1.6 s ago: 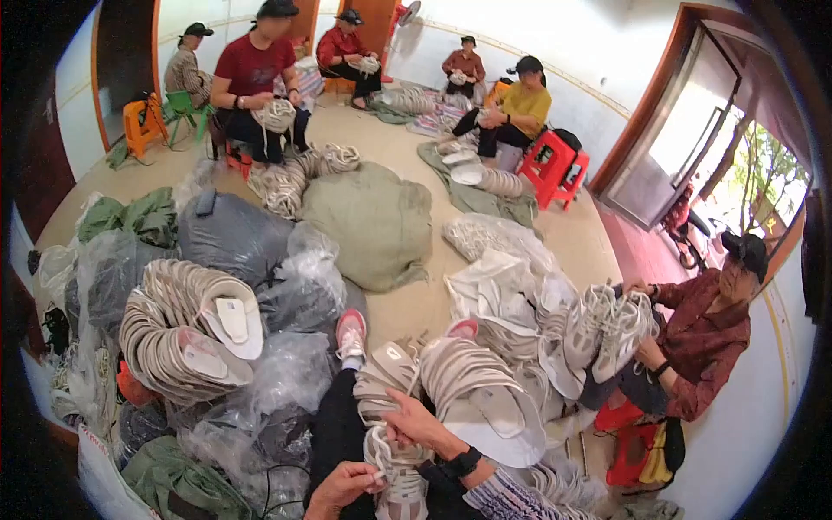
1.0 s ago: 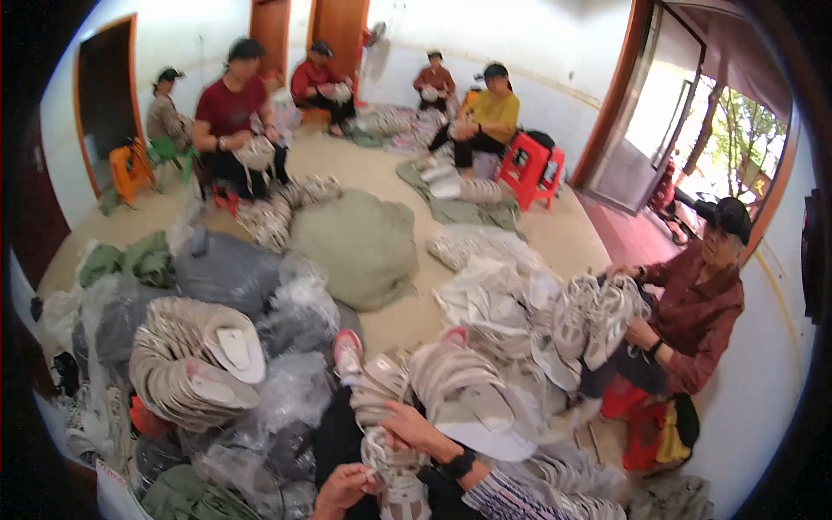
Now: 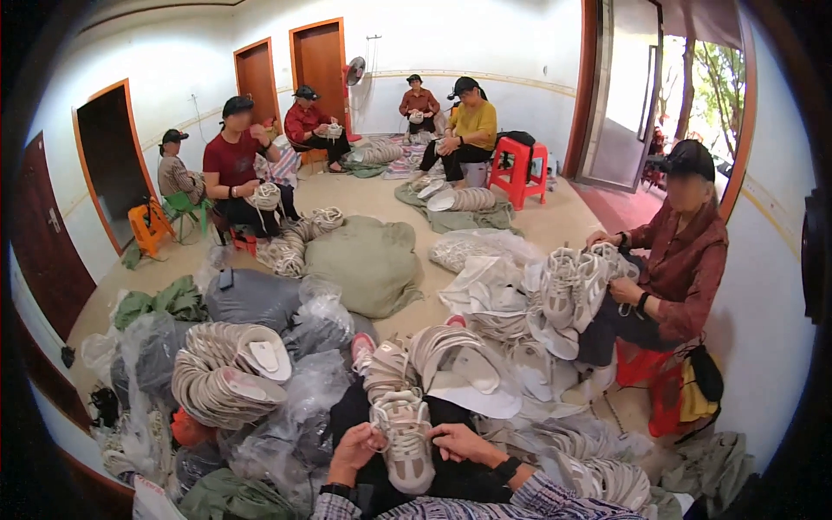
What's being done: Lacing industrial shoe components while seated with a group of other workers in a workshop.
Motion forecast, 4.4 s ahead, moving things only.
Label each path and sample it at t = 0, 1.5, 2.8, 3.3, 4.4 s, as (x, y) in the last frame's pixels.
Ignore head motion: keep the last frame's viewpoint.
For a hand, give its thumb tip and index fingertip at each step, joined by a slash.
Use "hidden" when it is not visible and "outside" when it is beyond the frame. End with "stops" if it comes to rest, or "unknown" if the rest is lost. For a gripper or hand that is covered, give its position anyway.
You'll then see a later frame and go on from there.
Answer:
beige and white sneaker upper: (406, 445) (408, 439) (407, 441) (406, 439) (399, 422)
right hand: (435, 441)/(426, 437) (440, 483)/(440, 482) (441, 463)/(438, 463) (440, 462)/(436, 461) (360, 354)/(366, 355)

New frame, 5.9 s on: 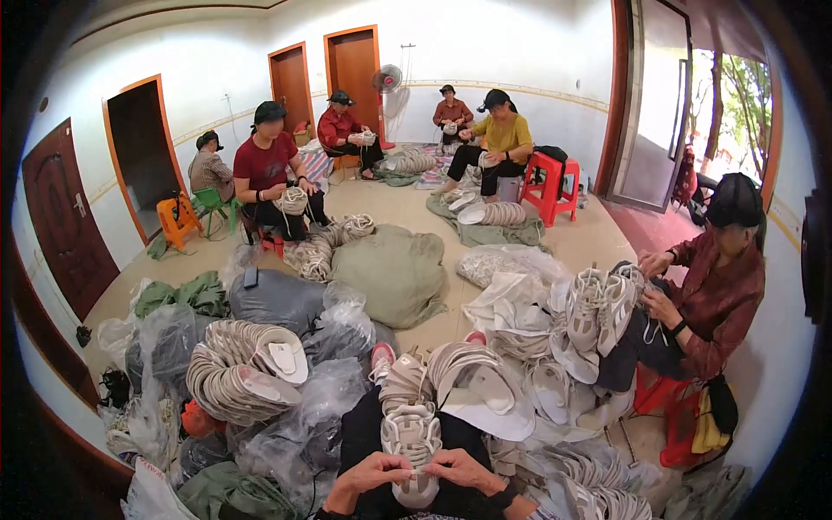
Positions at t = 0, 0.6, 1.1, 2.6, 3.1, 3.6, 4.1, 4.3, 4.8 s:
white shoelace: (413, 460) (413, 453) (412, 453) (434, 446) (447, 443) (433, 451) (415, 452) (410, 450) (388, 437)
left hand: (408, 471)/(413, 476) (404, 475)/(410, 479) (414, 474)/(419, 478) (410, 439)/(413, 431) (401, 409)/(402, 403) (402, 422)/(400, 409) (421, 456)/(424, 440) (405, 448)/(404, 443) (364, 413)/(369, 413)
right hand: (427, 469)/(426, 473) (427, 413)/(424, 407) (426, 464)/(422, 461) (459, 453)/(461, 455) (470, 445)/(474, 455) (456, 456)/(460, 466) (422, 455)/(419, 449) (434, 421)/(435, 416) (439, 426)/(441, 428)

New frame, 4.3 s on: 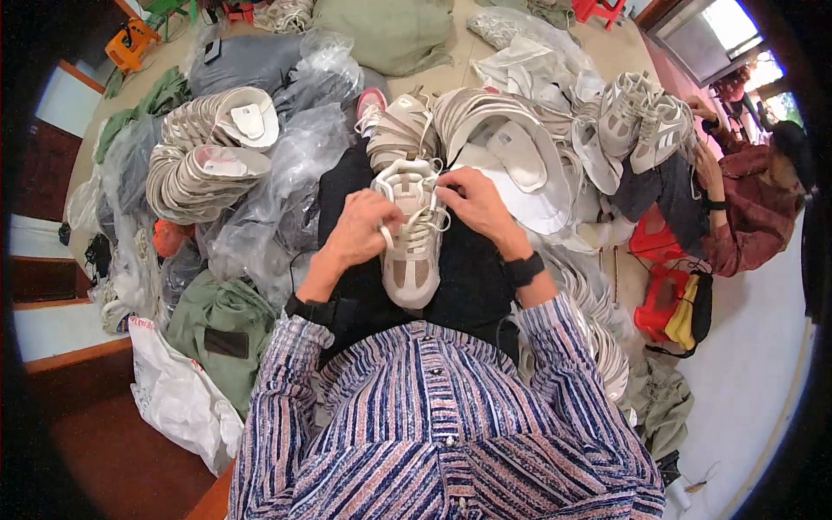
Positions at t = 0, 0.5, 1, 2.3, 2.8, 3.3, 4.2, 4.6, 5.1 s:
beige and white sneaker upper: (410, 237) (407, 238) (405, 234) (408, 242) (419, 247) (418, 246) (402, 213) (405, 213) (401, 228)
white shoelace: (406, 227) (376, 207) (365, 205) (422, 226) (439, 236) (437, 235) (400, 207) (412, 210) hidden
left hand: (398, 225)/(397, 217) (345, 175)/(352, 174) (340, 181)/(344, 182) (365, 200)/(368, 187) (368, 211)/(368, 208) (373, 216)/(385, 213) (345, 179)/(354, 184) (356, 186)/(364, 193) (427, 206)/(413, 182)
right hand: (440, 187)/(440, 180) (444, 196)/(444, 198) (439, 198)/(438, 201) (383, 194)/(369, 187) (378, 211)/(373, 208) (385, 221)/(379, 210) (478, 151)/(459, 152) (444, 179)/(430, 159) (480, 176)/(464, 153)

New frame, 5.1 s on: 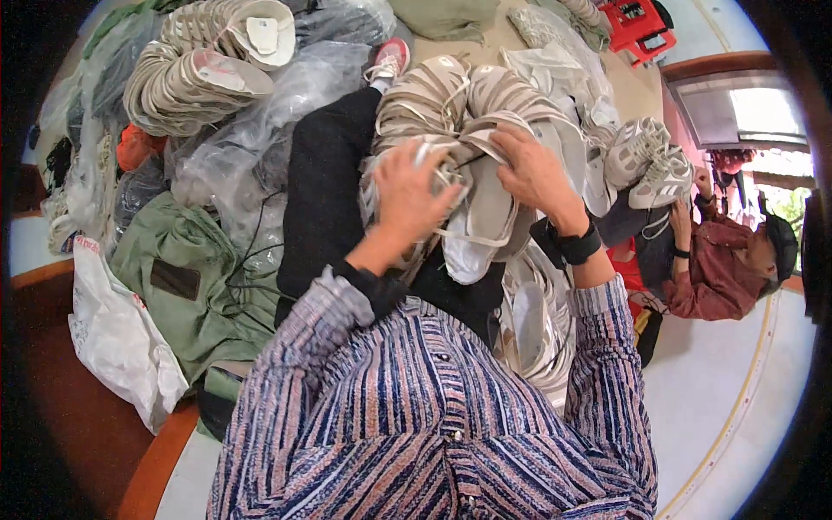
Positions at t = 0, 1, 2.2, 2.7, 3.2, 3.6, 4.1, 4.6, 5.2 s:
beige and white sneaker upper: hidden (404, 210) (397, 199) (413, 210) (416, 203) (421, 204) (399, 206) (399, 210) (405, 206)
white shoelace: hidden hidden (425, 186) (416, 197) (432, 183) (483, 197) (407, 179) (404, 187) (412, 180)
tied bundle of beige shoe uppers: (494, 136) (497, 146) (507, 123) stops
left hand: (447, 180)/(441, 152) (407, 170)/(414, 133) (394, 126)/(392, 126) (405, 173)/(414, 167) (401, 207)/(419, 197) (412, 165)/(423, 156) (395, 173)/(395, 162) (404, 171)/(406, 162) (397, 147)/(394, 140)
right hand: (508, 167)/(499, 139) (470, 186)/(468, 149) (399, 223)/(435, 184) (429, 188)/(436, 196) (462, 189)/(461, 186) (596, 259)/(598, 252) (441, 177)/(442, 178) (442, 181)/(443, 178) (444, 181)/(444, 166)

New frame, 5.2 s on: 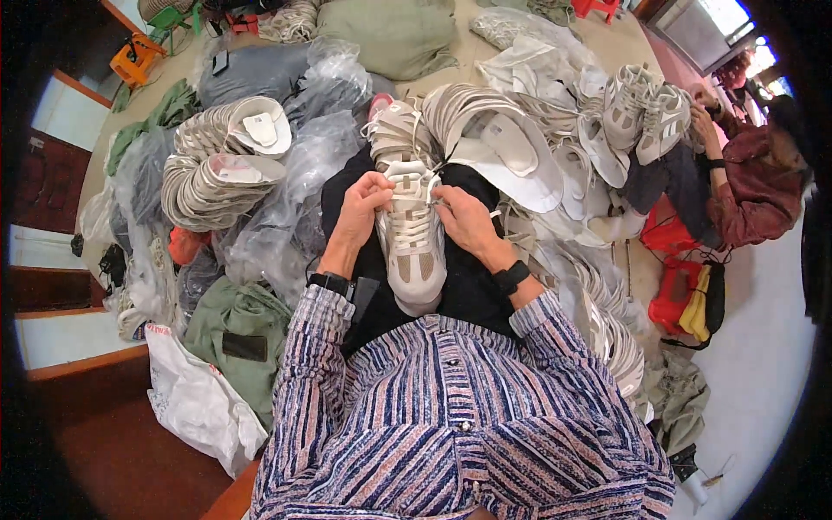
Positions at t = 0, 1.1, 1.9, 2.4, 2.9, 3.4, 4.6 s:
left hand: (389, 191)/(385, 186) (377, 185)/(380, 191) (358, 180)/(365, 188) (377, 185)/(383, 190) (378, 183)/(383, 195) (368, 192)/(378, 198) (412, 199)/(410, 196)
right hand: (440, 207)/(437, 194) (439, 205)/(444, 201) (447, 206)/(452, 204) (449, 207)/(451, 206) (438, 195)/(441, 196) (444, 209)/(450, 209) (458, 199)/(447, 195)

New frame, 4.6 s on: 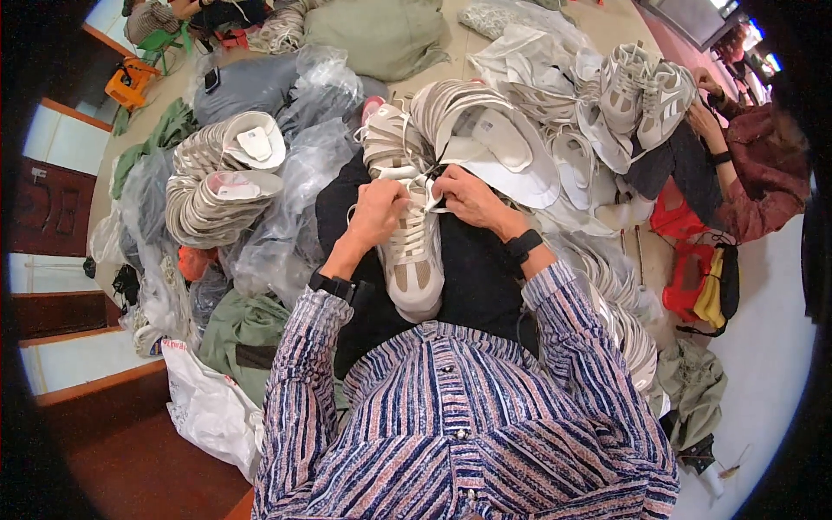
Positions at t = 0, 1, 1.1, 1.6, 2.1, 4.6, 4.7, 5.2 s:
white shoelace: (413, 218) (381, 200) (381, 201) (380, 212) (411, 219) (476, 243) (492, 208) (407, 232)
left hand: (405, 203)/(403, 200) (337, 180)/(338, 178) (332, 181)/(334, 177) (342, 202)/(340, 196) (409, 205)/(403, 202) (363, 203)/(376, 192) (373, 213)/(388, 199) (376, 213)/(392, 199)
right hand: (452, 200)/(440, 196) (437, 208)/(436, 192) (439, 208)/(439, 202) (438, 205)/(438, 205) (437, 208)/(436, 207) (581, 185)/(570, 182) (653, 185)/(645, 186) (419, 225)/(415, 213)

